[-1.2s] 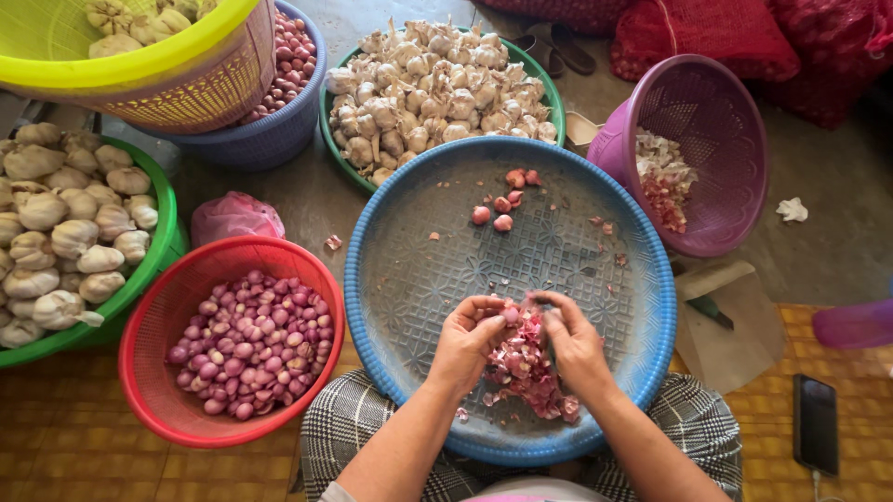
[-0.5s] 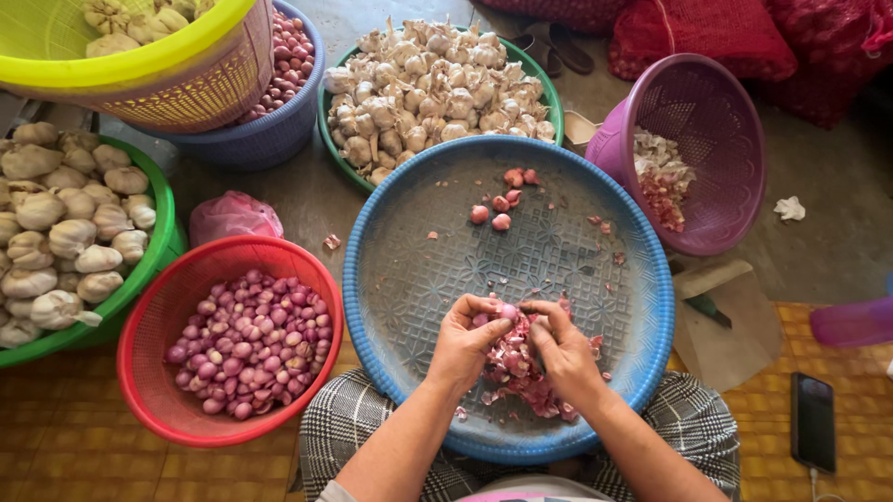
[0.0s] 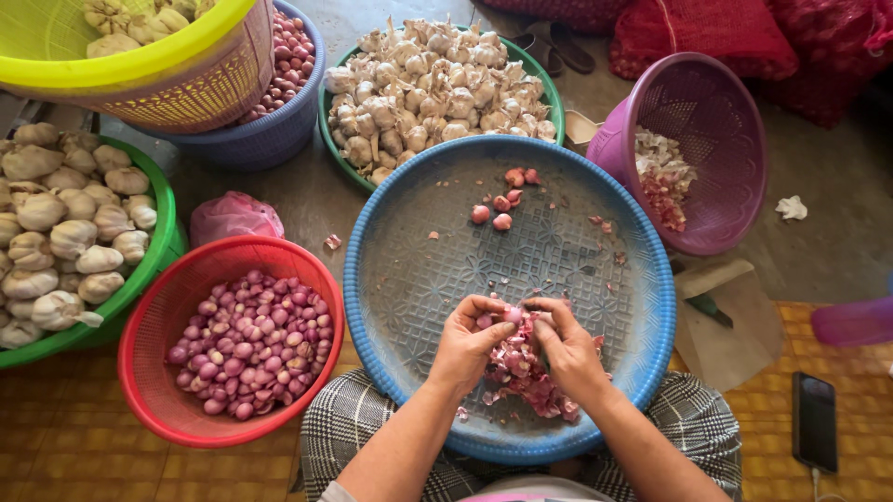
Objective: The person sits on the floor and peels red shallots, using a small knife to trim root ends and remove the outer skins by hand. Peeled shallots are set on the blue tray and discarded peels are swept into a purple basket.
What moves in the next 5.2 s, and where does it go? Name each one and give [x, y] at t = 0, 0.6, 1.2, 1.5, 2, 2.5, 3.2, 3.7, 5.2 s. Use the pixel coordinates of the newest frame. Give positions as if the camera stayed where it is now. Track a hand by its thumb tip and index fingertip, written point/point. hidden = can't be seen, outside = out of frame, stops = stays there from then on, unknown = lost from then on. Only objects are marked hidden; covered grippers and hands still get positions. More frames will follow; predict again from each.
left hand: [508, 325]/[498, 309] [512, 325]/[511, 312] [521, 337]/[524, 313] [517, 334]/[517, 312] [521, 335]/[520, 316] [520, 336]/[513, 311] [512, 322]/[504, 312] [508, 320]/[499, 310] [506, 318]/[501, 306]
right hand: [538, 325]/[527, 306] [526, 318]/[523, 312] [528, 320]/[525, 309] [535, 312]/[527, 309] [533, 310]/[528, 310] [533, 311]/[526, 308] [542, 319]/[526, 303] [543, 317]/[528, 302] [527, 328]/[544, 284]

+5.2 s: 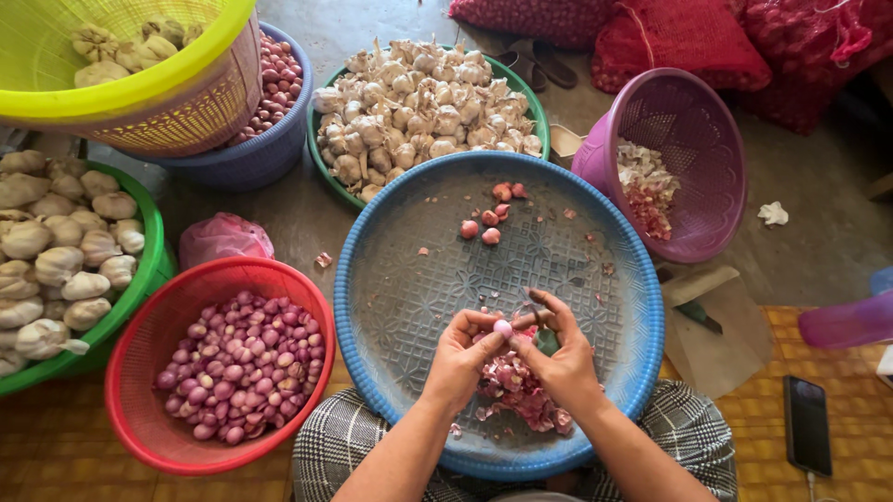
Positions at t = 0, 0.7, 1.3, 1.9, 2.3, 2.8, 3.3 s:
small green-handled knife: [541, 329] [536, 316] [551, 313] [544, 310] [527, 315] [524, 314] [515, 318]
left hand: [497, 331]/[492, 319] [508, 345]/[505, 335] [505, 340]/[500, 324] [503, 327]/[495, 311] [503, 328]/[500, 310] [504, 327]/[495, 309] [365, 290]/[327, 265]
right hand: [518, 340]/[534, 297] [514, 320]/[514, 293] [529, 314]/[528, 284] [517, 321]/[524, 288] [497, 321]/[498, 300] [496, 315]/[496, 277] [491, 313]/[482, 278]

